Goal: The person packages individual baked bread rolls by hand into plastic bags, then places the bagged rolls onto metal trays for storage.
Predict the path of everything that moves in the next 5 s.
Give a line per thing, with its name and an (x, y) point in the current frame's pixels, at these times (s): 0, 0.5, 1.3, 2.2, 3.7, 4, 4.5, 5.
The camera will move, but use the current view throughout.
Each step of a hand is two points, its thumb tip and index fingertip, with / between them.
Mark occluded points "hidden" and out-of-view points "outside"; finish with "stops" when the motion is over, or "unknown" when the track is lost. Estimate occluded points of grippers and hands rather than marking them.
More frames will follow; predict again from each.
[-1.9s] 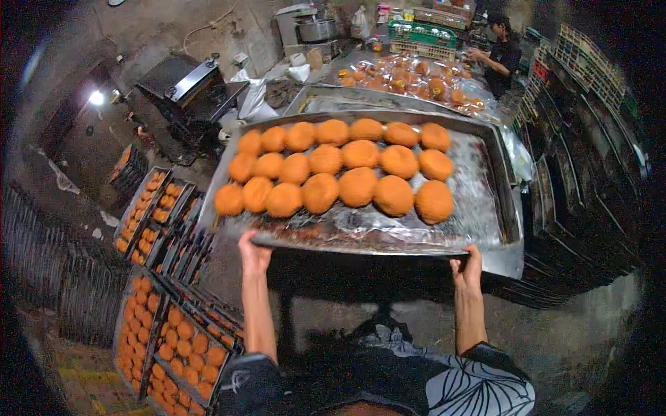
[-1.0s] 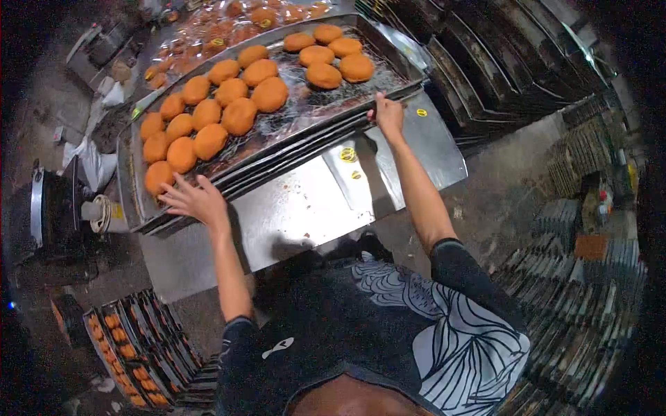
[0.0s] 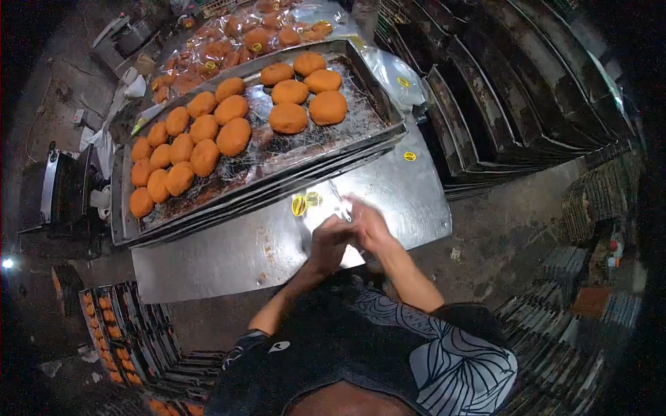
round golden bread roll: (328, 107) (296, 117) (228, 187) hidden hidden hidden hidden hidden
round golden bread roll: (288, 118) (288, 118) (288, 118) (288, 118) (288, 118) (288, 118) (250, 135) (252, 243)
clear plastic bag with yellow sticker: (325, 208) (175, 209) (215, 185) hidden hidden hidden hidden hidden
clear plastic bag with yellow sticker: hidden hidden hidden (330, 214) (337, 236) (288, 186) (148, 227) (176, 218)
left hand: (352, 236)/(355, 226) (168, 208)/(174, 194) (225, 191)/(245, 173) (342, 224)/(342, 229) (367, 252)/(364, 252) (309, 228)/(311, 216) (138, 227)/(141, 216) (176, 222)/(173, 211)
right hand: (348, 201)/(335, 199) (296, 131)/(292, 106) (244, 218)/(276, 163) (351, 254)/(349, 251) (367, 250)/(366, 252) (325, 171)/(311, 166) (237, 146)/(245, 123) (263, 240)/(257, 219)

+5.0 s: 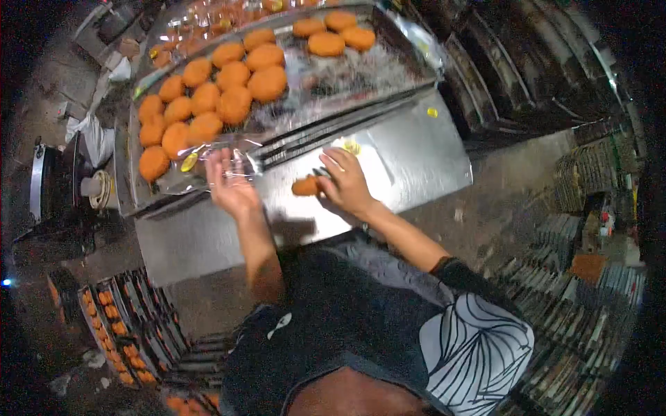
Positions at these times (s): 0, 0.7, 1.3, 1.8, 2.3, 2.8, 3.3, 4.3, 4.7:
round golden bread roll: (307, 186) (291, 175) (334, 157) outside hidden hidden hidden hidden hidden
round golden bread roll: (358, 37) (358, 37) (358, 37) (358, 37) (358, 37) (358, 37) (358, 37) (251, 143) (314, 69)
clear plastic bag with yellow sticker: (216, 161) (222, 191) (299, 124) outside hidden hidden hidden hidden hidden
clear plastic bag with yellow sticker: hidden hidden hidden hidden (368, 169) (374, 166) (233, 121) (227, 130) (330, 51)
left hand: (218, 165)/(210, 155) (216, 200)/(211, 178) (315, 142)/(312, 116) (379, 197)/(378, 182) (376, 183)/(371, 181) (386, 168)/(386, 165) (223, 120)/(229, 114) (227, 137)/(234, 116) (375, 181)/(372, 172)
right hand: (325, 179)/(322, 154) (306, 156)/(294, 158) (357, 159)/(382, 130) (320, 36)/(321, 22) (383, 198)/(382, 196) (395, 177)/(393, 174) (308, 67)/(317, 50) (250, 155)/(280, 82) (320, 27)/(324, 31)

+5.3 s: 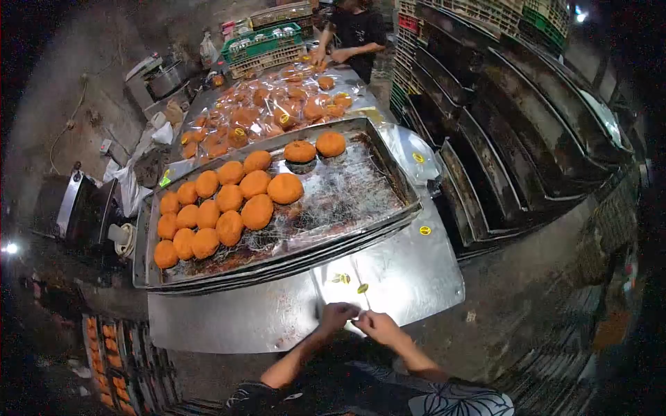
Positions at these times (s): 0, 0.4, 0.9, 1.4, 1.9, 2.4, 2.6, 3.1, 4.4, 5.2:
round golden bread roll: (257, 212) (257, 212) (253, 211) (237, 265) hidden hidden hidden hidden hidden hidden
clear plastic bag with yellow sticker: (360, 302) (311, 246) (157, 280) (227, 251) hidden hidden hidden hidden hidden hidden
clear plastic bag with yellow sticker: hidden hidden hidden hidden hidden (369, 301) (358, 306) (214, 261) (181, 245) (228, 257)
left hand: (357, 310)/(356, 310) (323, 298)/(320, 288) (148, 285)/(155, 274) (225, 270)/(242, 253) (392, 289)/(391, 283) (377, 311)/(377, 306) (382, 311)/(381, 307) (209, 265)/(214, 255) (209, 251)/(200, 252) (222, 291)/(222, 274)
right hand: (359, 323)/(366, 320) (342, 249)/(330, 236) (246, 223)/(244, 207) (238, 282)/(242, 251) (328, 182)/(329, 157) (381, 319)/(380, 313) (380, 314)/(378, 312) (245, 245)/(249, 220) (275, 281)/(280, 261) (237, 270)/(225, 265)

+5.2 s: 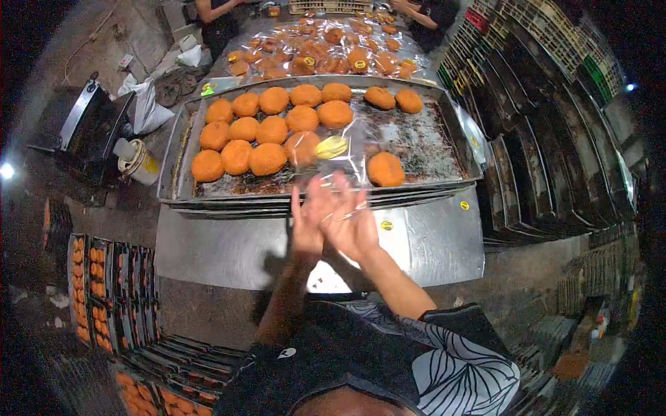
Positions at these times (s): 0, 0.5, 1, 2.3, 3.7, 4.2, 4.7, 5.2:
round golden bread roll: (386, 170) (386, 170) (386, 170) (386, 170) (352, 8) hidden hidden hidden
round golden bread roll: (303, 149) (257, 185) (312, 186) hidden hidden hidden hidden hidden
round golden bread roll: (409, 101) (409, 101) (409, 101) (409, 101) (409, 101) (409, 101) (409, 101) (389, 104)
clear plastic bag with yellow sticker: (335, 175) (179, 209) (311, 177) hidden hidden hidden hidden hidden
clear plastic bag with yellow sticker: hidden hidden hidden (369, 179) (354, 7) hidden hidden hidden
clear plastic bag with yellow sticker: hidden hidden hidden hidden (387, 241) (393, 239) (419, 161) (232, 184)
left hand: (313, 213)/(313, 193) (175, 209)/(179, 200) (322, 208)/(322, 202) (366, 199)/(370, 191) (386, 255)/(385, 253) (410, 243)/(406, 240) (410, 212)/(402, 193) (235, 180)/(229, 176)
right hand: (350, 190)/(328, 183) (254, 197)/(255, 162) (330, 209)/(357, 178) (400, 204)/(372, 191) (391, 248)/(393, 248) (406, 256)/(406, 257) (426, 188)/(416, 180) (384, 110)/(390, 100)

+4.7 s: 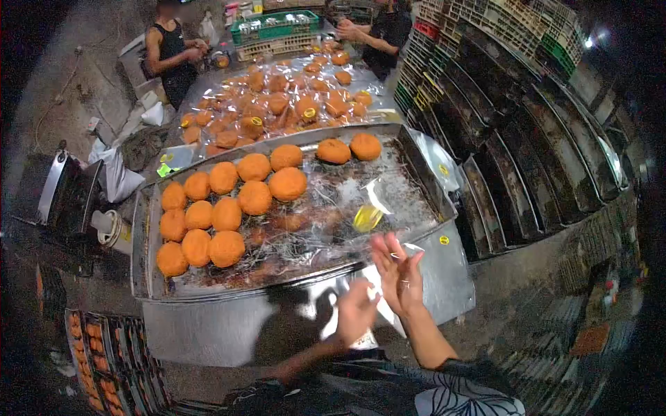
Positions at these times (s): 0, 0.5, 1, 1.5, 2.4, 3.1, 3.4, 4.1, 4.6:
round golden bread roll: (365, 147) (344, 155) (237, 285) (354, 244) hidden hidden hidden hidden hidden
round golden bread roll: (255, 198) (255, 198) (255, 198) (255, 198) (255, 198) (249, 198) (234, 291) (303, 82) (327, 94)
clear plastic bag with yellow sticker: (379, 234) (194, 290) (203, 275) (352, 245) hidden hidden hidden hidden hidden
clear plastic bag with yellow sticker: hidden hidden hidden hidden (378, 321) (168, 293) (219, 263) (299, 79) (327, 94)
left hand: (376, 295)/(364, 278) (196, 288)/(191, 280) (206, 296)/(207, 268) (373, 336)/(367, 332) (396, 323)/(396, 320) (153, 305)/(155, 292) (204, 303)/(201, 275) (365, 321)/(368, 319) (385, 330)/(384, 325)
right hand: (391, 265)/(379, 254) (339, 166)/(344, 153) (246, 319)/(242, 287) (356, 226)/(359, 216) (396, 321)/(392, 322) (238, 220)/(242, 200) (240, 320)/(238, 286) (360, 283)/(366, 270) (394, 324)/(398, 327)

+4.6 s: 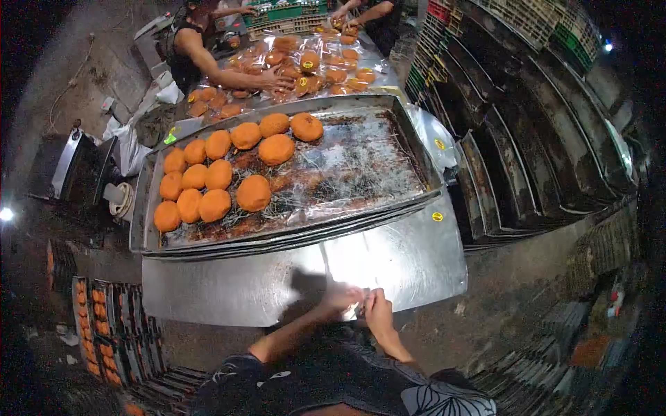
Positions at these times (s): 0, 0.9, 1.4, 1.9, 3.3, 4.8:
round golden bread roll: (253, 192) (253, 192) (199, 236) (287, 232) hidden hidden
round golden bread roll: (214, 205) (214, 205) (214, 205) (214, 205) (214, 205) (202, 235)
clear plastic bag with yellow sticker: (352, 286) (201, 242) (183, 231) (285, 230) hidden hidden
clear plastic bag with yellow sticker: hidden hidden hidden hidden (166, 218) (155, 227)
left hand: (359, 299)/(360, 294) (193, 250)/(201, 242) (179, 240)/(176, 224) (316, 279)/(316, 268) (173, 242)/(184, 228) (170, 237)/(176, 214)
right hand: (368, 294)/(372, 297) (215, 245)/(214, 231) (212, 260)/(198, 223) (310, 238)/(319, 216) (180, 252)/(171, 235) (195, 249)/(207, 205)

